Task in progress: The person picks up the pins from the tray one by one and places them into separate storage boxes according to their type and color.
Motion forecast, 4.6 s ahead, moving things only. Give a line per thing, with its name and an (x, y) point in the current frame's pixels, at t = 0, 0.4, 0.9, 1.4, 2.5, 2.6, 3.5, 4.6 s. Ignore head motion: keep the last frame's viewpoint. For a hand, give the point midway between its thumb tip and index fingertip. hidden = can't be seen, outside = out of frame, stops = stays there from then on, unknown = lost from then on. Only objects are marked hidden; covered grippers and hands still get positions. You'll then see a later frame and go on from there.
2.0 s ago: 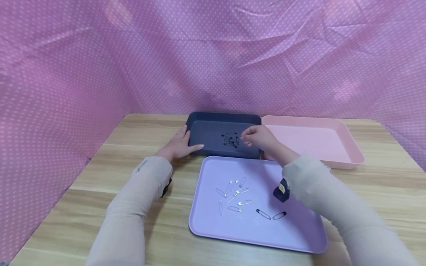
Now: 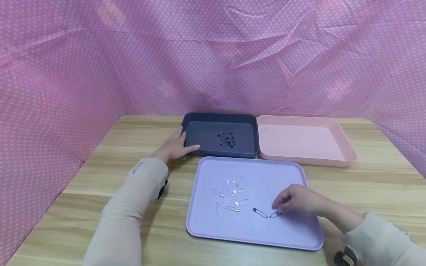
black safety pin: (276, 214) (275, 215) (274, 214) (269, 193) (251, 153) (250, 150) (231, 136) (229, 139)
right hand: (272, 209) (275, 214) (276, 213) (270, 196) (246, 148) (244, 145) (232, 135) (228, 134)

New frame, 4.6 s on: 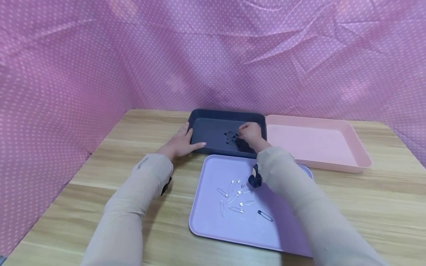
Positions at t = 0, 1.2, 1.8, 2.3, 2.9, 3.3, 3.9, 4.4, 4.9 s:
black safety pin: (265, 216) (265, 216) (265, 216) (265, 216) (267, 215) (267, 215) (267, 213) (268, 212) (267, 202)
right hand: (236, 131) (247, 153) (258, 181) (265, 204) (269, 214) (270, 218) (269, 219) (270, 216) (269, 207)

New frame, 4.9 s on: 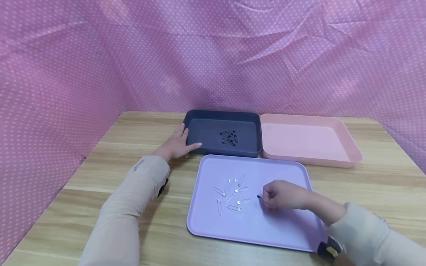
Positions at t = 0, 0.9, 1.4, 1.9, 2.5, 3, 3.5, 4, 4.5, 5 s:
black safety pin: (262, 199) (244, 145) (235, 135) (229, 136) (224, 136) stops
right hand: (264, 204) (245, 151) (235, 136) (229, 135) (223, 133) (223, 133) (224, 131) (229, 131) (263, 132) (297, 138)

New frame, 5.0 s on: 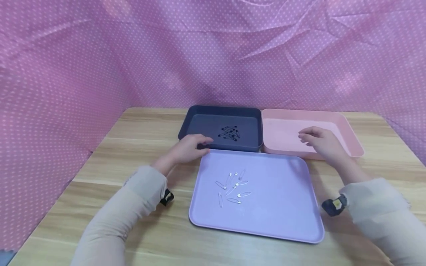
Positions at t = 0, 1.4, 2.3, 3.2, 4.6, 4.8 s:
silver safety pin: (220, 185) (221, 185) (220, 186) (233, 172) (288, 138) (292, 142)
left hand: (209, 145) (217, 185) (215, 185) (228, 170) (280, 137) (284, 139)
right hand: (297, 133) (332, 148) (334, 140) stops

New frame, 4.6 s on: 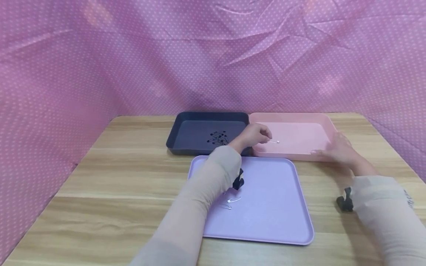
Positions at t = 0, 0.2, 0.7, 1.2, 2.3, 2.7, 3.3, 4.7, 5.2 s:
silver safety pin: (274, 140) (277, 144) stops
left hand: (266, 140) (270, 142) (271, 144) (272, 141) (249, 149) (237, 161) (219, 179) (210, 203) (210, 206)

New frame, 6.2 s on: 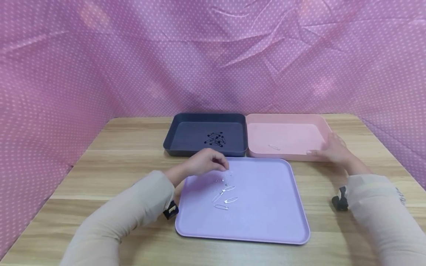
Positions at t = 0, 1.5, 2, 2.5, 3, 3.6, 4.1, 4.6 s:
silver safety pin: (229, 173) (275, 140) (275, 144) stops
left hand: (224, 169) (269, 139) (270, 141) (266, 143) (265, 139) (260, 140) (249, 150) (235, 159)

